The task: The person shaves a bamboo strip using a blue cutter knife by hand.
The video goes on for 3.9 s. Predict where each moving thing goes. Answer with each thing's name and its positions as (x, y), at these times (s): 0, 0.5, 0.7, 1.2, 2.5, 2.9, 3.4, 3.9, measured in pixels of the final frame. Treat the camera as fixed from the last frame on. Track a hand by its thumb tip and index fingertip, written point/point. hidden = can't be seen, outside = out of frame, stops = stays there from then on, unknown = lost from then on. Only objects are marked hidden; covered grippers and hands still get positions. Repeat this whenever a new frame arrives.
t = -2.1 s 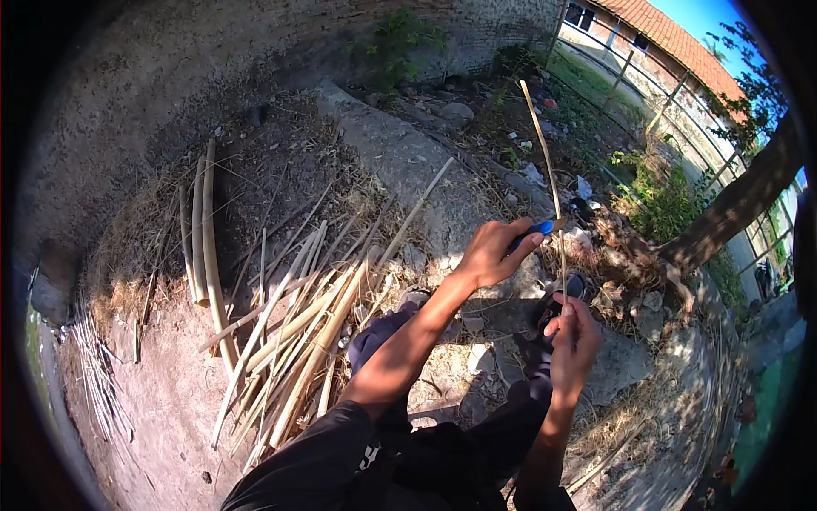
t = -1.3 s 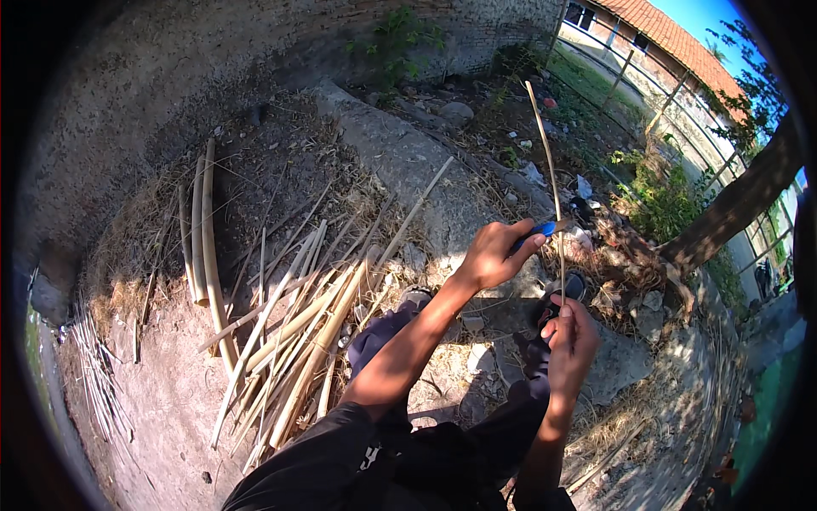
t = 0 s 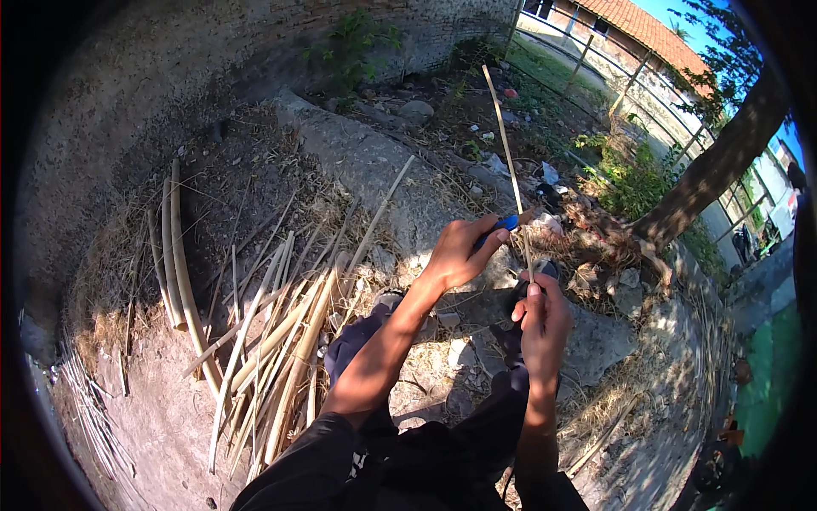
thin bamboo strip: (523, 230) (521, 237) (492, 288) (529, 277) (525, 230) (536, 203) (576, 202) (617, 343)
blue cutter knife: (500, 226) (497, 219) (434, 182) (459, 248) (475, 224) (476, 223) (470, 236) (467, 255)
left hand: (506, 234)/(494, 237) (503, 223)/(484, 230) (446, 180)/(430, 199) (465, 250)/(448, 239) (465, 203)/(486, 228) (469, 206)/(482, 236) (467, 211)/(480, 238) (484, 246)/(484, 265)
right hand: (536, 286)/(525, 280) (531, 291)/(522, 290) (514, 352)/(506, 350) (530, 333)/(526, 318) (526, 238)/(523, 224) (541, 228)/(536, 212) (583, 218)/(584, 208) (619, 373)/(621, 359)

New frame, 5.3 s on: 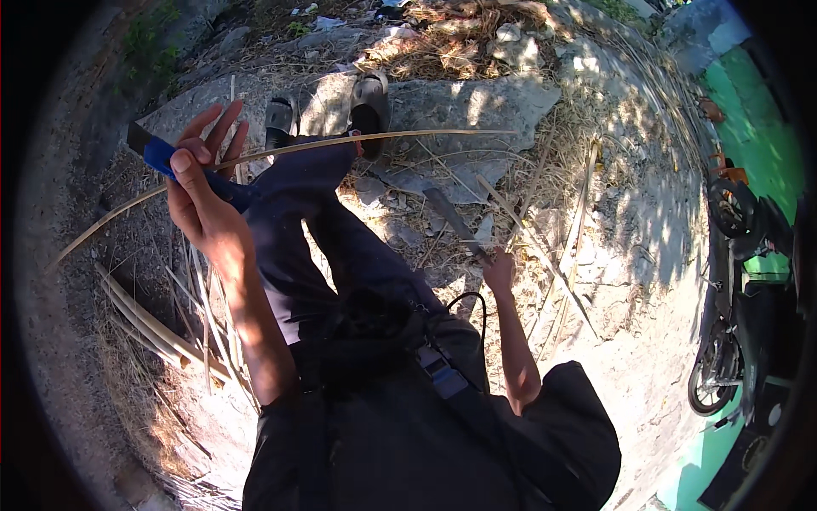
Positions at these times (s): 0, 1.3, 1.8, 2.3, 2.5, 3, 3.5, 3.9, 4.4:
thin bamboo strip: (274, 151) (190, 245) (188, 260) (235, 242) (230, 204) (347, 108) (291, 102) (277, 98) (256, 41)
blue cutter knife: (179, 166) (156, 232) (220, 250) (274, 235) (251, 179) (385, 95) (455, 128) (414, 128) (429, 102)
dark machete: (460, 227) (442, 231) (435, 237) stops
left hand: (168, 157)/(209, 149) (151, 239)/(188, 225) (224, 269)/(253, 239) (289, 250)/(304, 212) (268, 196)/(291, 174) (388, 123)/(390, 118) (320, 91)/(334, 96) (268, 88)/(295, 126) (232, 110)/(310, 120)
right hand: (486, 264)/(495, 248) (474, 253)/(477, 250) (406, 237)/(399, 197) (284, 258)/(266, 206) (310, 237)/(308, 166) (389, 155)/(393, 99) (432, 148)/(443, 150) (381, 169)/(387, 148) (378, 140)/(403, 134)

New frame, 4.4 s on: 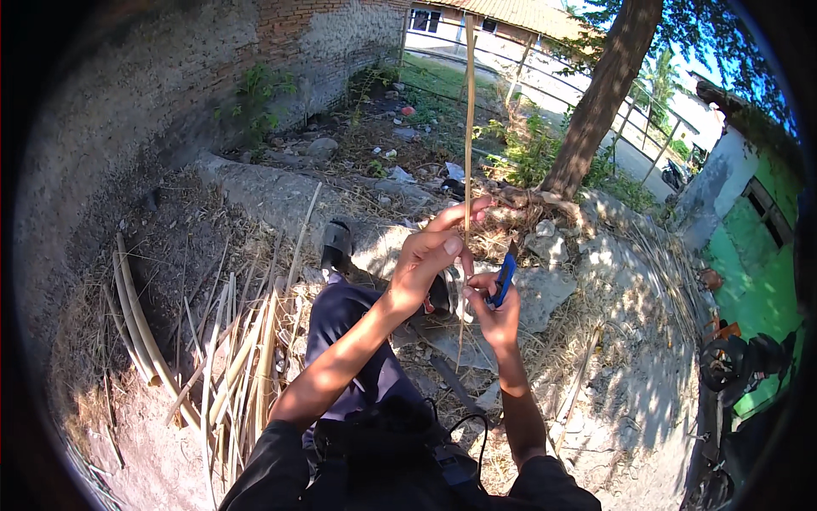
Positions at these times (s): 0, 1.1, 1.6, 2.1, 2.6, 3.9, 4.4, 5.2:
thin bamboo strip: (467, 211) (336, 335) (345, 367) (343, 375) (348, 383) (359, 369) (410, 384) (388, 383)
blue cutter knife: (504, 276) (481, 296) (439, 299) (447, 283) (414, 300) (425, 309) (463, 363) (445, 357)
left hand: (451, 240)/(468, 264) (331, 350)/(333, 356) (334, 380)/(337, 383) (331, 393)/(324, 382) (372, 348)/(384, 367) (356, 368)/(373, 385) (430, 373)/(429, 385) (412, 360)/(415, 383)
right hand: (465, 291)/(482, 292) (455, 304)/(459, 294) (435, 302)/(443, 293) (435, 309)/(446, 294) (400, 327)/(408, 310) (422, 320)/(423, 327) (455, 372)/(463, 356) (444, 362)/(451, 353)

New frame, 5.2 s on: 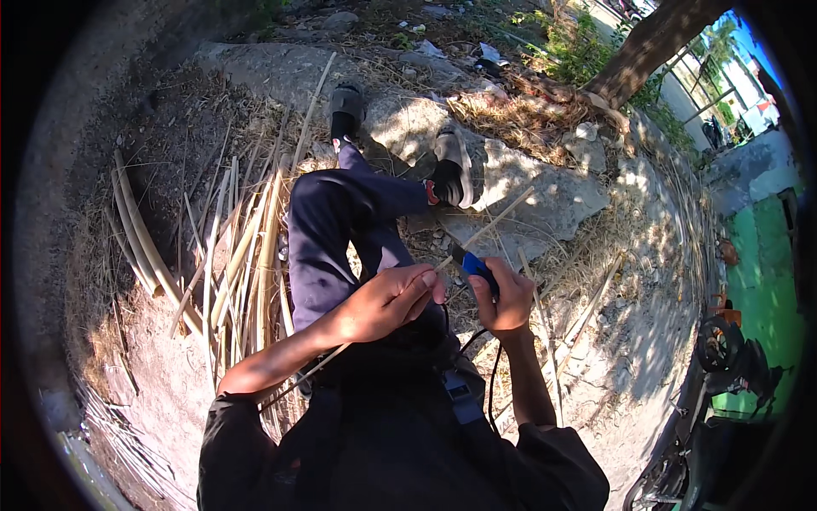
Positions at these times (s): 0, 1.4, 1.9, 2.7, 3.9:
thin bamboo strip: (402, 300) (419, 240) (417, 218) (422, 218) (423, 205)
blue cutter knife: (475, 267) (556, 187) (474, 208) (489, 204) (491, 195)
left hand: (435, 273)/(436, 302) (430, 231)/(430, 260) (427, 204)/(427, 229) (430, 205)/(443, 223) (439, 196)/(429, 223)
right hand: (473, 274)/(482, 262) (545, 195)/(543, 197) (468, 212)/(476, 200) (489, 206)/(491, 204) (492, 193)/(499, 192)

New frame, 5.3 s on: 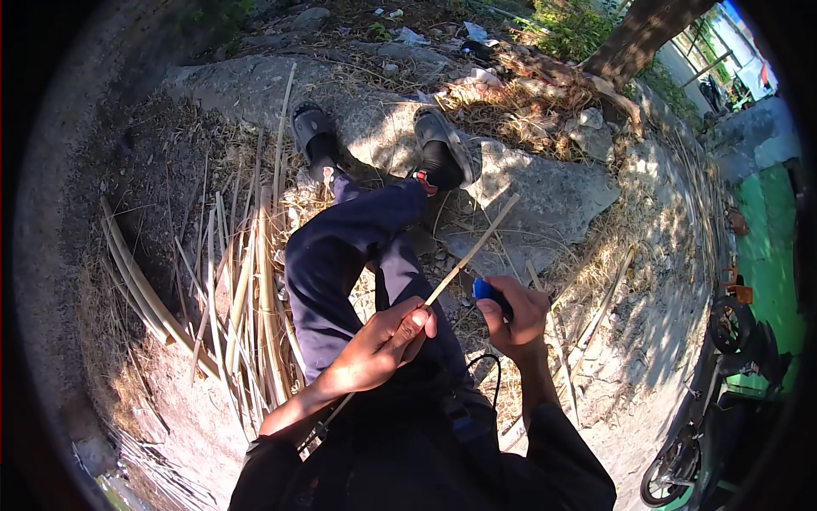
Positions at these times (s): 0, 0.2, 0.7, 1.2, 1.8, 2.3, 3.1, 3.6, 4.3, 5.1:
thin bamboo strip: (415, 314) (419, 318) (416, 315) (424, 312) (435, 309) (428, 310) (413, 332) (418, 305) (422, 310) (415, 310)
blue cutter knife: (485, 293) (480, 291) (485, 282) (501, 280) (495, 287) (486, 288) (580, 226) (501, 274) (481, 282) (473, 277)
left hand: (425, 313)/(429, 337) (425, 312)/(432, 341) (428, 318)/(426, 338) (434, 308)/(443, 327) (443, 309)/(449, 303) (438, 314)/(433, 305) (422, 329)/(423, 327) (425, 295)/(445, 319) (431, 303)/(443, 323) (417, 290)/(431, 321)
right hand: (481, 291)/(493, 276) (470, 297)/(485, 281) (480, 284)/(494, 271) (503, 281)/(506, 275) (481, 292)/(493, 276) (475, 293)/(487, 274) (575, 221)/(572, 226) (492, 282)/(511, 261) (482, 293)/(478, 287) (486, 299)/(471, 286)

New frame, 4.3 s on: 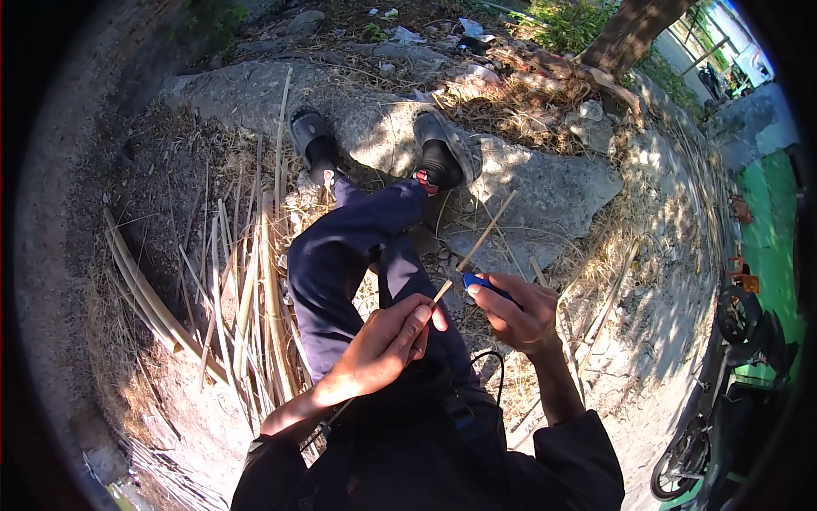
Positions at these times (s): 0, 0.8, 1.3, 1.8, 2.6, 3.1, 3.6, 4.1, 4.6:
thin bamboo strip: (421, 314) (413, 314) (414, 315) (416, 317) (419, 315) (418, 315) (416, 315) (409, 329) (410, 314)
blue cutter knife: (480, 284) (472, 280) (479, 286) (477, 289) (473, 299) (476, 295) (473, 291) (514, 236) (468, 277)
left hand: (429, 307)/(442, 326) (415, 295)/(430, 325) (418, 296)/(426, 328) (420, 296)/(443, 322) (434, 308)/(432, 313) (429, 310)/(426, 323) (428, 310)/(424, 324) (426, 316)/(422, 326) (426, 305)/(420, 319)
right hand: (482, 294)/(477, 289) (486, 300)/(470, 288) (482, 302)/(465, 290) (484, 306)/(463, 294) (482, 316)/(461, 303) (483, 310)/(465, 301) (483, 305)/(465, 295) (521, 257)/(516, 244) (475, 296)/(468, 286)

